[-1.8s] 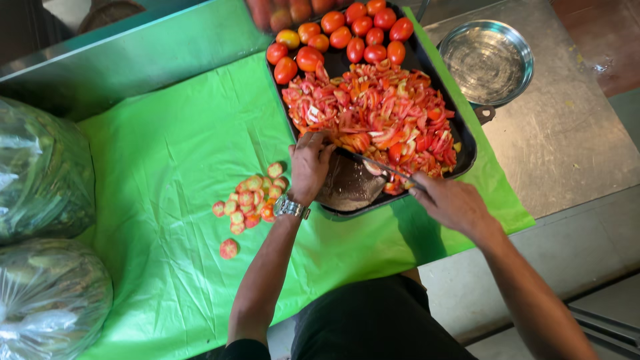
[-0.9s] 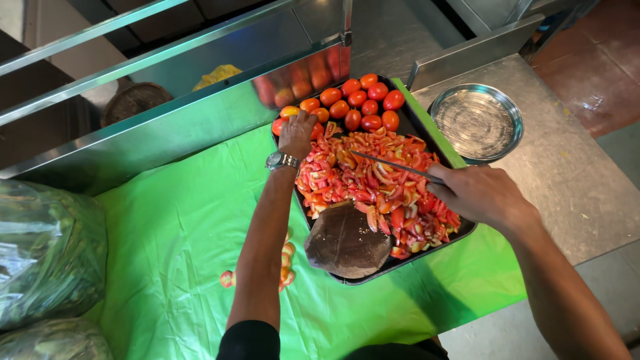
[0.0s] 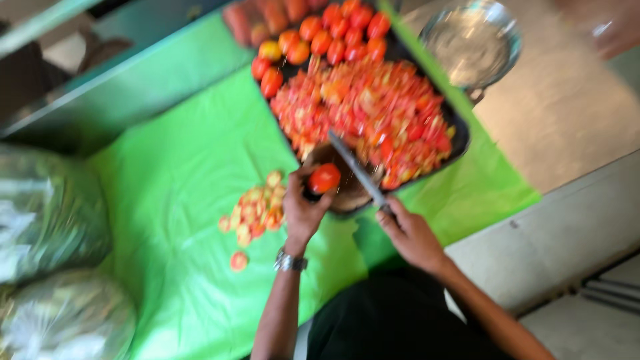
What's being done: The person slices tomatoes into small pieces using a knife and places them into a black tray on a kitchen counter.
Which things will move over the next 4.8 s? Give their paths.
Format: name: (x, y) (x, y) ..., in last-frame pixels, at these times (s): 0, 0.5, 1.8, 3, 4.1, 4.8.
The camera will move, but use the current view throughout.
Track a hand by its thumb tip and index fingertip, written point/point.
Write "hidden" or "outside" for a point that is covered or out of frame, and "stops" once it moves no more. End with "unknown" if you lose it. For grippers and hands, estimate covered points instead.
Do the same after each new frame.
kitchen knife: (362, 175) (353, 196) (365, 219) (351, 180) (347, 201) (349, 207)
red plum tomato: (323, 179) (326, 182) (325, 183) (296, 184) (285, 178) (294, 185)
left hand: (334, 190)/(313, 171) (330, 201)/(314, 181) (333, 203)/(315, 186) (314, 186)/(296, 164) (313, 181)/(300, 169) (317, 184)/(302, 173)
right hand: (379, 217)/(382, 206) (374, 234)/(376, 217) (382, 248)/(383, 233) (372, 220)/(372, 207) (357, 224)/(363, 217) (360, 231)/(366, 220)

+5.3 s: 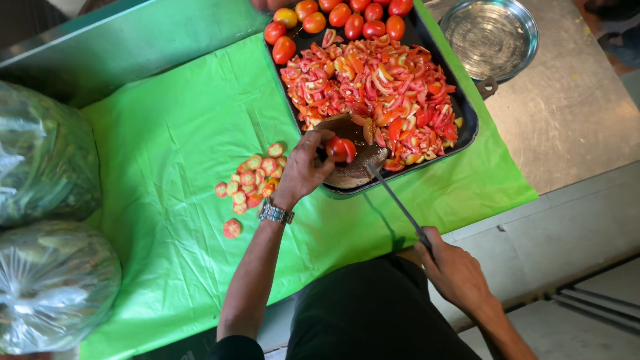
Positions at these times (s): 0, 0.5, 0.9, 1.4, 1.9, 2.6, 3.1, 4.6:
kitchen knife: (398, 203) (382, 192) (363, 175) (360, 177) (354, 159) (361, 165) (360, 176) (353, 168)
left hand: (331, 155)/(330, 132) (338, 163)/(344, 134) (342, 168)/(329, 141) (341, 165)/(327, 138) (340, 162)/(328, 136) stops
right hand: (417, 246)/(424, 236) (396, 229)/(405, 225) (369, 206)/(378, 199) (368, 207)/(377, 200) (364, 194)/(371, 185) (375, 206)/(383, 200) (367, 206)/(374, 193) (362, 198)/(370, 188)

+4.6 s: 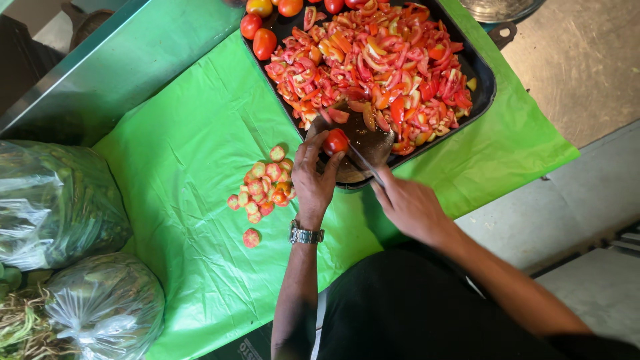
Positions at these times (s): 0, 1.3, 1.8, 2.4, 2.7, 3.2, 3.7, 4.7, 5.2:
kitchen knife: (360, 158) (381, 183) (361, 161) (367, 179) (376, 152) (377, 161) (379, 167) (366, 147) (379, 155)
right hand: (375, 188)/(382, 175) (397, 217)/(406, 206) (386, 203)/(395, 193) (382, 209)/(390, 196) (396, 190)/(402, 189) (395, 198)/(402, 192) (398, 208)/(407, 195) (388, 187)/(397, 177) (408, 199)/(414, 189)

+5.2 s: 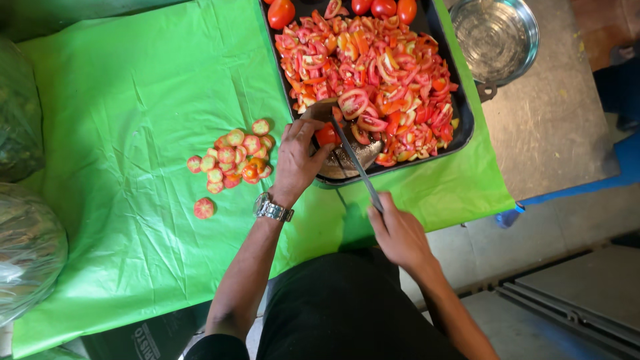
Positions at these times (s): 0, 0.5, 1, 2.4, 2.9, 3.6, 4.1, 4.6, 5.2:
kitchen knife: (358, 164) (363, 184) (359, 187) (349, 154) (364, 179) (334, 137) (356, 165) (346, 155) (333, 135)
right hand: (372, 211)/(377, 205) (373, 229)/(378, 221) (368, 226)/(376, 222) (361, 198)/(368, 195) (374, 230)/(381, 224) (347, 183)/(355, 180) (371, 211)/(377, 206) (360, 198)/(367, 194) (348, 176)/(358, 174)

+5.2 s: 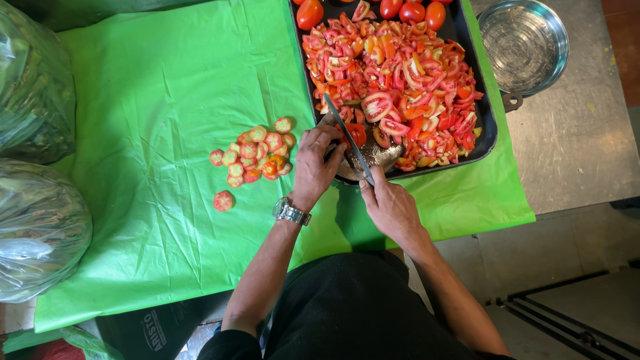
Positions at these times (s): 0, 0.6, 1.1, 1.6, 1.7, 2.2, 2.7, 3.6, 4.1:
kitchen knife: (350, 140) (363, 169) (375, 186) (394, 111) (393, 97) (409, 115) (372, 172) (363, 185) (373, 167)
red plum tomato: (352, 136) (352, 133) (352, 140) (375, 103) (374, 98) hidden hidden hidden hidden
orange-red plum tomato: (309, 14) (309, 14) (309, 14) (309, 14) (309, 14) (305, 16) (292, 6) (358, 169) (362, 169)
left hand: (342, 145)/(339, 137) (342, 146)/(337, 137) (331, 136)/(328, 125) (316, 154)/(310, 140) (314, 152)/(309, 137) (311, 35)/(298, 6) (299, 17)/(279, 12) (338, 179)/(333, 148) (335, 178)/(329, 149)
right hand: (362, 182)/(372, 180) (369, 200)/(379, 198) (395, 228)/(403, 220) (419, 142)/(430, 140) (421, 127)/(432, 124) (424, 157)/(433, 153) (393, 208)/(397, 200) (371, 235)/(377, 218) (377, 210)/(384, 194)

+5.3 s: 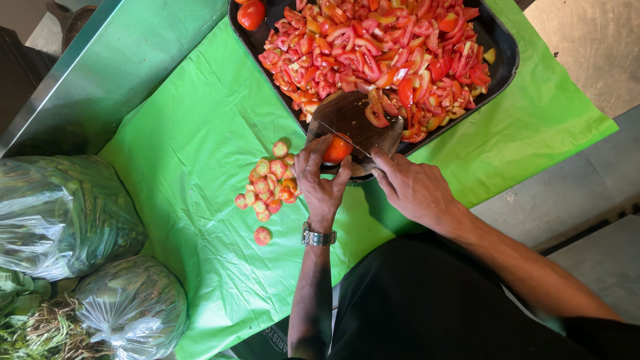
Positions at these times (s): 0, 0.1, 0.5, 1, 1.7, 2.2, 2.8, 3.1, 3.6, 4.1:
kitchen knife: (353, 146) (354, 146) (391, 171) (344, 173) (361, 136) (341, 133) (366, 166) (389, 180) (370, 160) (353, 140)
orange-red plum tomato: (336, 148) (337, 149) (338, 150) (284, 186) (309, 146) (301, 147) (306, 147) (313, 148) (318, 144) (315, 142)
round tomato stem-end slice: hidden hidden (350, 124) (294, 154) hidden hidden hidden hidden hidden hidden
left hand: (348, 160)/(331, 136) (348, 160)/(331, 136) (347, 160)/(328, 138) (303, 183)/(277, 168) (330, 146)/(309, 120) (324, 143)/(310, 130) (330, 145)/(310, 129) (337, 143)/(321, 119) (330, 149)/(314, 120) (335, 147)/(314, 124)
right hand: (375, 174)/(377, 151) (378, 176)/(379, 154) (416, 207)/(415, 187) (373, 202)/(372, 183) (388, 185)/(388, 164) (367, 177)/(371, 157) (380, 195)/(386, 180) (416, 219)/(425, 207) (386, 195)/(394, 182) (377, 180)/(383, 166)

